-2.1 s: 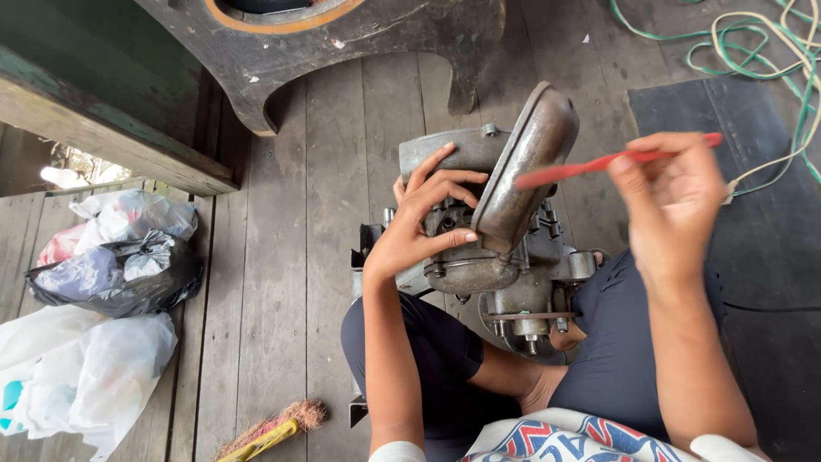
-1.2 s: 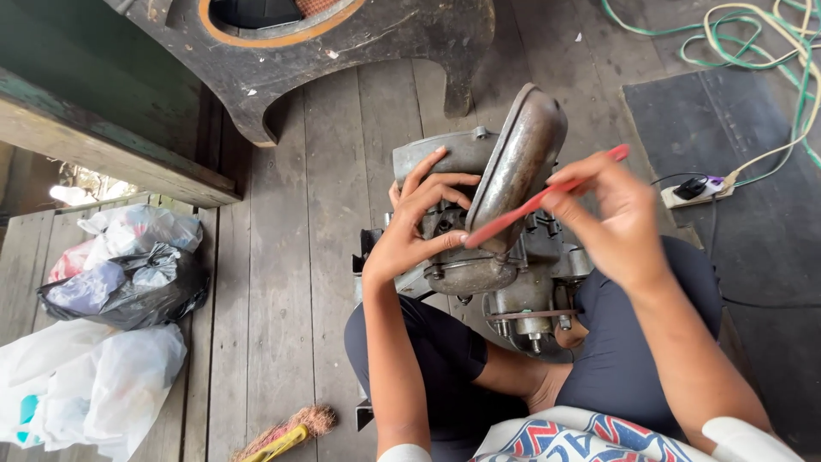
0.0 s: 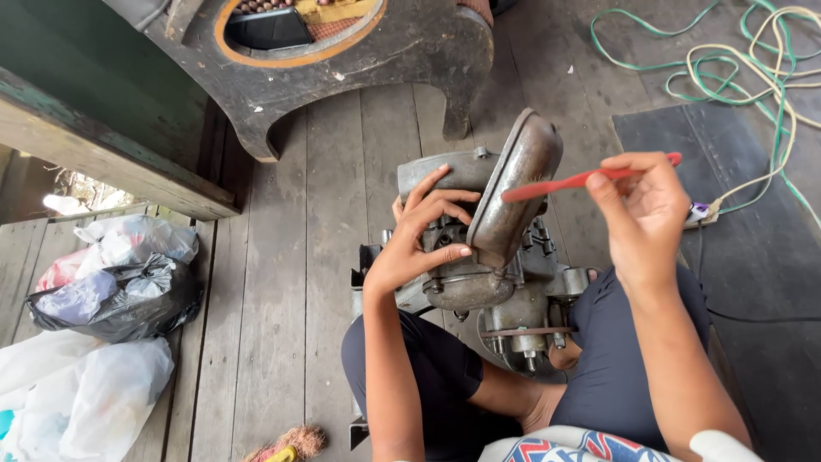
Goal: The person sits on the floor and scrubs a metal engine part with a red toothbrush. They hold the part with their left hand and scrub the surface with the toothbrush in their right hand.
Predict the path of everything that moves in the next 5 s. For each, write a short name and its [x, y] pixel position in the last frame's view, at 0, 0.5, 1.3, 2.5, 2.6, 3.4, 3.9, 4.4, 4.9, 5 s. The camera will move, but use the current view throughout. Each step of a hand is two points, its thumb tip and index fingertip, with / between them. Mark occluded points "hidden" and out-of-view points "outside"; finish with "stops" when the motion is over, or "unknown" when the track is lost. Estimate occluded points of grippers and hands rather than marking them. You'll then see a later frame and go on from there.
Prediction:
red toothbrush: [591, 177] [533, 215] [532, 215] [577, 183] [542, 213] [538, 207] [548, 208] [546, 228] [672, 230] [561, 209]
right hand: [591, 174]/[604, 165] [536, 223]/[540, 204] [532, 226]/[538, 205] [577, 189]/[592, 170] [545, 213]/[557, 195] [550, 199]/[577, 156] [565, 202]/[566, 219] [584, 224]/[583, 245] [648, 232]/[662, 238] [603, 196]/[595, 216]

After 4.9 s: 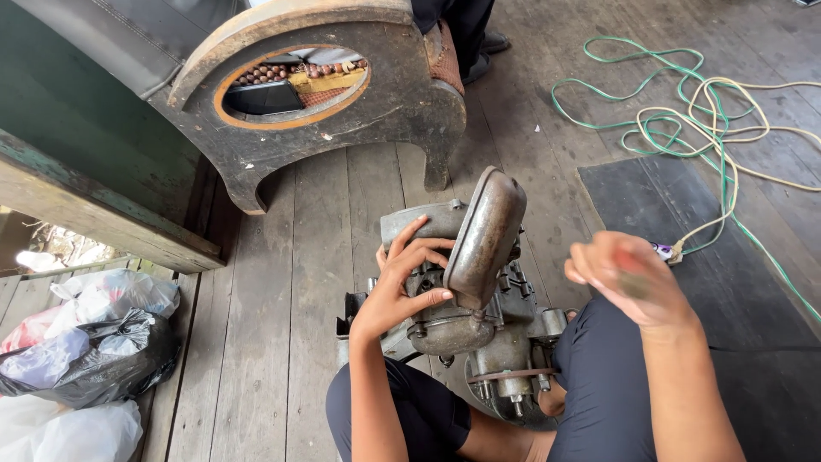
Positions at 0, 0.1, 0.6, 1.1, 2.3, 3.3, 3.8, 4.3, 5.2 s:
red toothbrush: [629, 272] [533, 254] [620, 275] [582, 263] [536, 267] [532, 262] [545, 248] [548, 249] [512, 262]
left hand: [457, 304]/[444, 280] [457, 303]/[444, 279] [459, 301]/[449, 273] [461, 297]/[450, 263] [448, 283]/[447, 270] [448, 284]/[450, 276] stops
right hand: [608, 275]/[621, 279] [569, 241]/[564, 259] [624, 249]/[631, 280] [585, 240]/[588, 280] [588, 225]/[576, 254] [588, 227]/[569, 254] [590, 221]/[563, 240] [610, 224]/[586, 249] [568, 233]/[560, 261]

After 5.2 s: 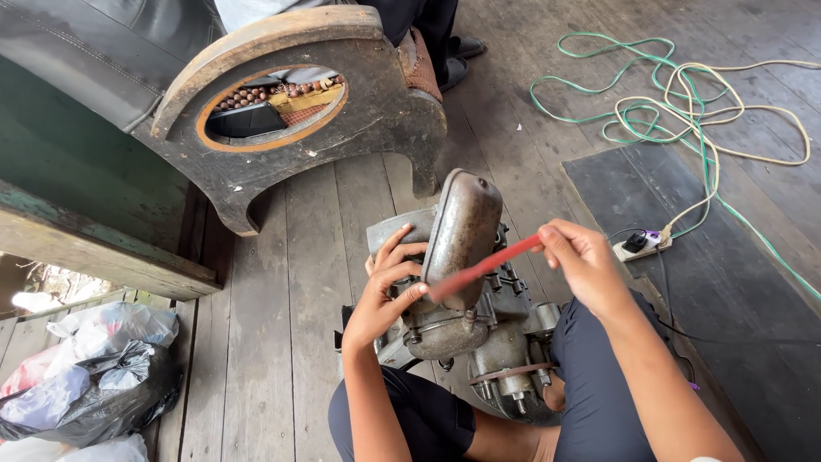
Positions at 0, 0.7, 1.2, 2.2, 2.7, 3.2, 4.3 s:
red toothbrush: [494, 261] [516, 264] [522, 255] [503, 267] [509, 241] [514, 256] [504, 245]
right hand: [545, 228]/[539, 255] [560, 225]/[545, 253] [564, 247]/[554, 271] [539, 250]/[529, 265] [570, 227]/[559, 246] [559, 231]/[549, 246] [563, 227]/[550, 246]

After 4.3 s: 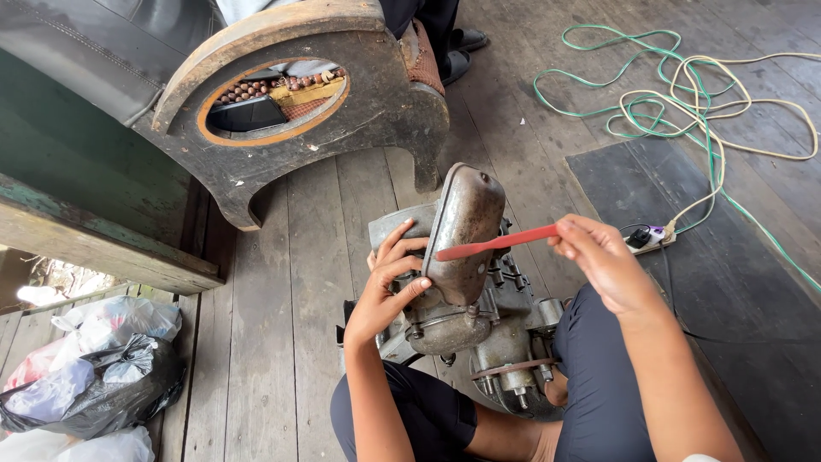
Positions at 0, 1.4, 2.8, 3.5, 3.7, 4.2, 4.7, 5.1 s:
red toothbrush: [508, 240] [509, 248] [511, 240] [510, 235] [520, 245] [508, 254] [511, 252] [578, 252]
right hand: [568, 222]/[555, 241] [564, 219]/[552, 234] [561, 213]/[546, 222] [563, 215]/[546, 223] [574, 215]/[556, 227] [558, 218]/[546, 230] [561, 218]/[542, 223] [592, 229]/[579, 244]

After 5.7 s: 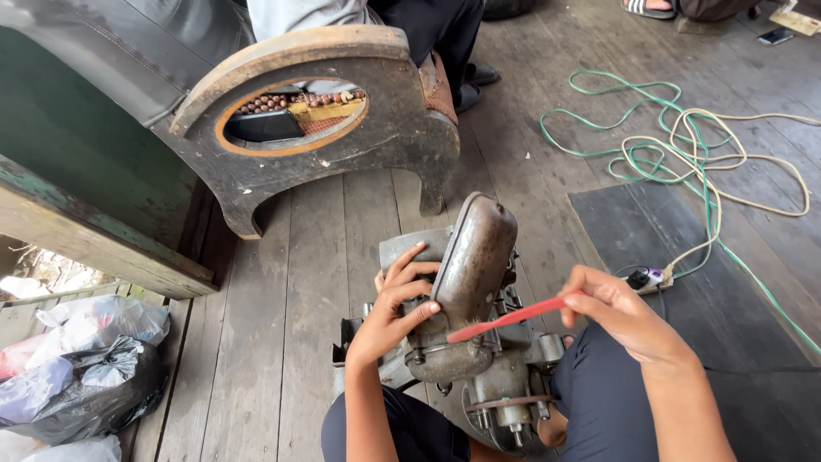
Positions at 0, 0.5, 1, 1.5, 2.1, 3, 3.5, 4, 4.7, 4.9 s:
red toothbrush: [518, 316] [519, 293] [514, 281] [539, 262] [513, 269] [516, 230] [536, 214] [520, 235] stops
left hand: [444, 310]/[441, 309] [444, 311]/[440, 311] [445, 308]/[443, 309] [449, 318]/[446, 287] [454, 335]/[453, 295] [439, 310]/[445, 297] [447, 315]/[444, 300] [448, 316]/[445, 297] [447, 310]/[428, 316] [450, 314]/[429, 321]
right hand: [569, 301]/[569, 307] [573, 279]/[573, 287] [558, 285]/[536, 277] [574, 270]/[569, 251] [534, 264]/[544, 242] [546, 215]/[542, 204] [567, 200]/[565, 192] [545, 218]/[541, 212] [545, 213]/[539, 207] [544, 212]/[538, 206]

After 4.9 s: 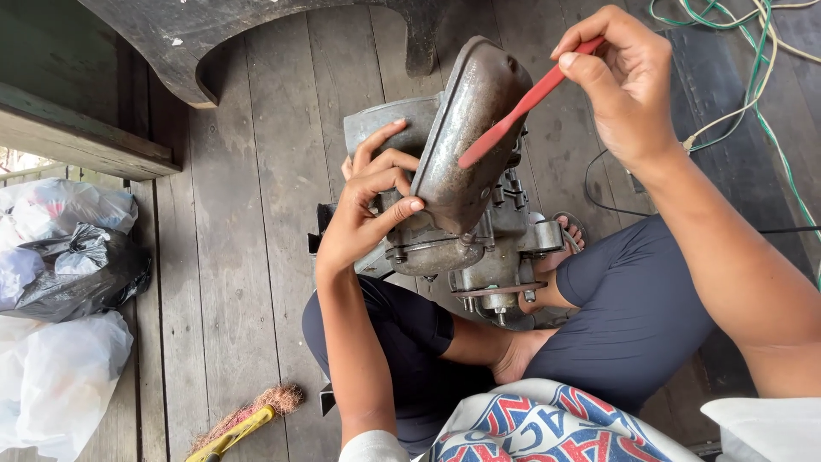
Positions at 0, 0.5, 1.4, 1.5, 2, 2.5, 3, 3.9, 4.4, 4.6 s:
red toothbrush: [531, 100] [549, 89] [531, 85] [546, 66] [502, 117] [482, 151] [499, 142] [514, 119] [531, 97] [530, 99]
right hand: [568, 64]/[561, 54] [580, 61]/[584, 54] [573, 44]/[566, 47] [589, 23]/[581, 29] [544, 71]/[540, 79] [513, 123]/[512, 114] [532, 106]/[529, 101] [546, 78]/[544, 76] [566, 57]/[565, 55] [562, 60]/[562, 61]

